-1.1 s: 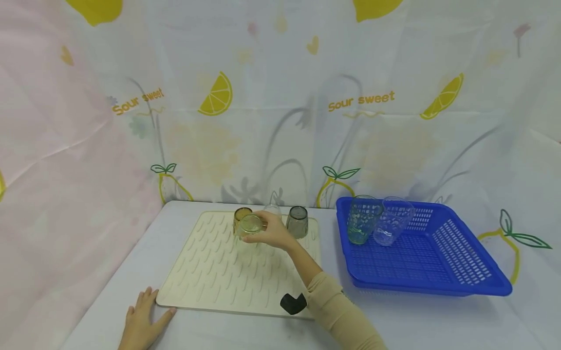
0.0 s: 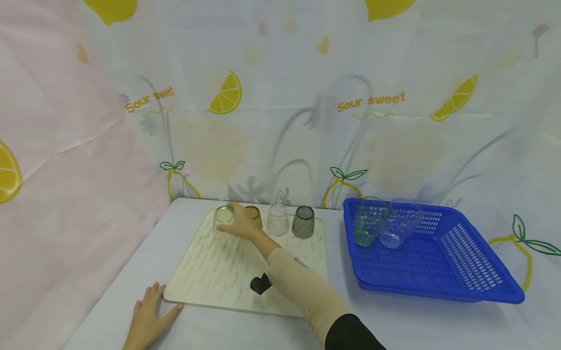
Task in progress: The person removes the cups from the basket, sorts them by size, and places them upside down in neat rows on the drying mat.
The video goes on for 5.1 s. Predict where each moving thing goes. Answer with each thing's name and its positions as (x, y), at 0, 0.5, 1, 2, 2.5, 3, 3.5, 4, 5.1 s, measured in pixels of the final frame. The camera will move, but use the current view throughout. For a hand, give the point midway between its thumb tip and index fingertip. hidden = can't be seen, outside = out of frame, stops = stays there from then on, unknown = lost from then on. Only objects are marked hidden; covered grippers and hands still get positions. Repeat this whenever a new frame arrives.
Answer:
right hand: (216, 215) (215, 213) (217, 218) (222, 218) (244, 220) (273, 222) (321, 228) (377, 224) (418, 207)

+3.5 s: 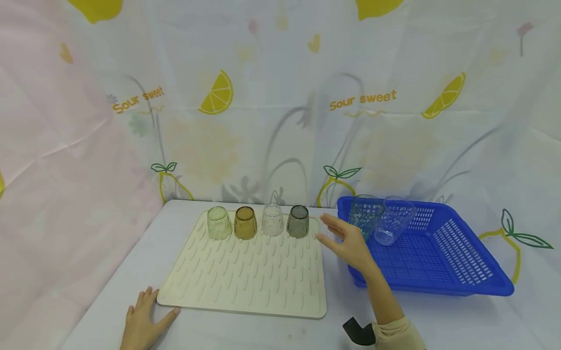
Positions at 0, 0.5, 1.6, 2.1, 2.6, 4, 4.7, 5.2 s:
tall clear glass: (394, 221) (394, 221) (394, 221) (393, 221) (393, 223) (405, 227) (386, 227) (362, 233)
left hand: (162, 302) (162, 302) (162, 301) (162, 301) (162, 301) (187, 266) (240, 244) (274, 234)
right hand: (316, 227) (371, 222) (411, 203) (400, 211) (399, 211) (416, 212) (397, 211) (364, 220)

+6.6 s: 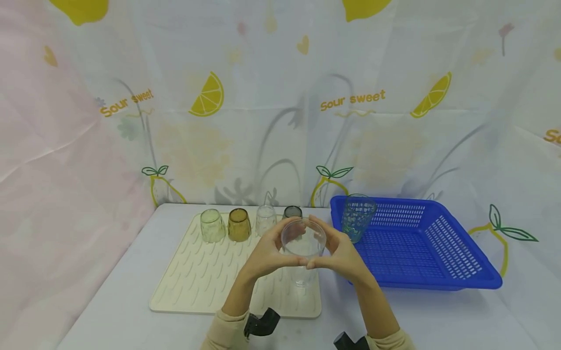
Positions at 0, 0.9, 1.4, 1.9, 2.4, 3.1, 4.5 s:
tall clear glass: (302, 252) (301, 245) (299, 243) (297, 239) (306, 241) (302, 247) (289, 247)
left hand: (300, 239) (300, 229) (298, 226) (271, 229) (280, 251) (299, 269) (170, 292)
right hand: (302, 239) (289, 265) (289, 268) (314, 253) (332, 227) (297, 227) (282, 230)

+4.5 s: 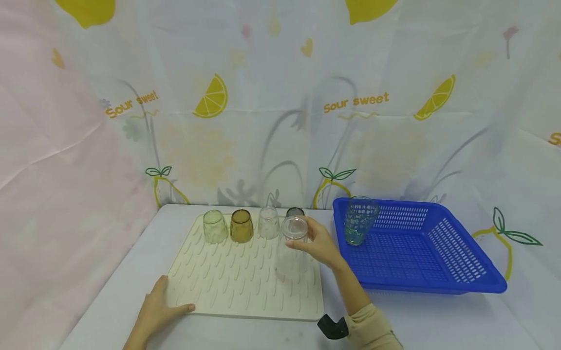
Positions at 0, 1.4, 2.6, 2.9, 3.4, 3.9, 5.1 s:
tall green glass: (359, 221) (359, 221) (359, 221) (359, 221) (359, 221) (360, 225) (371, 224)
left hand: (172, 292) (168, 298) (168, 298) (168, 298) (168, 298) (167, 297) (204, 252)
right hand: (285, 232) (305, 231) (366, 206) (365, 211) (362, 211) (359, 213) (372, 209)

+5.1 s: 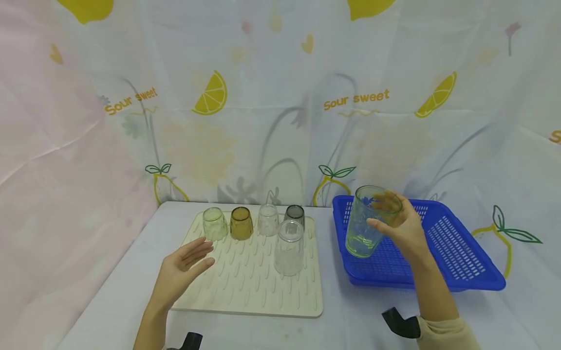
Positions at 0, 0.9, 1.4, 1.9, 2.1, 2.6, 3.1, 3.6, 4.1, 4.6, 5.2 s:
tall green glass: (370, 222) (311, 246) (296, 250) (294, 251) (295, 248) (290, 245) (304, 244) (298, 244) (285, 244) (265, 236) (259, 236)
left hand: (203, 249) (279, 236) (290, 233) (293, 234) (294, 230) (277, 227) (270, 247) (288, 265) (282, 266) (227, 269) (173, 292)
right hand: (372, 206) (309, 233) (295, 237) (287, 253) (283, 264) (294, 268) (327, 236) (305, 217) (278, 224) (258, 218) (250, 218)

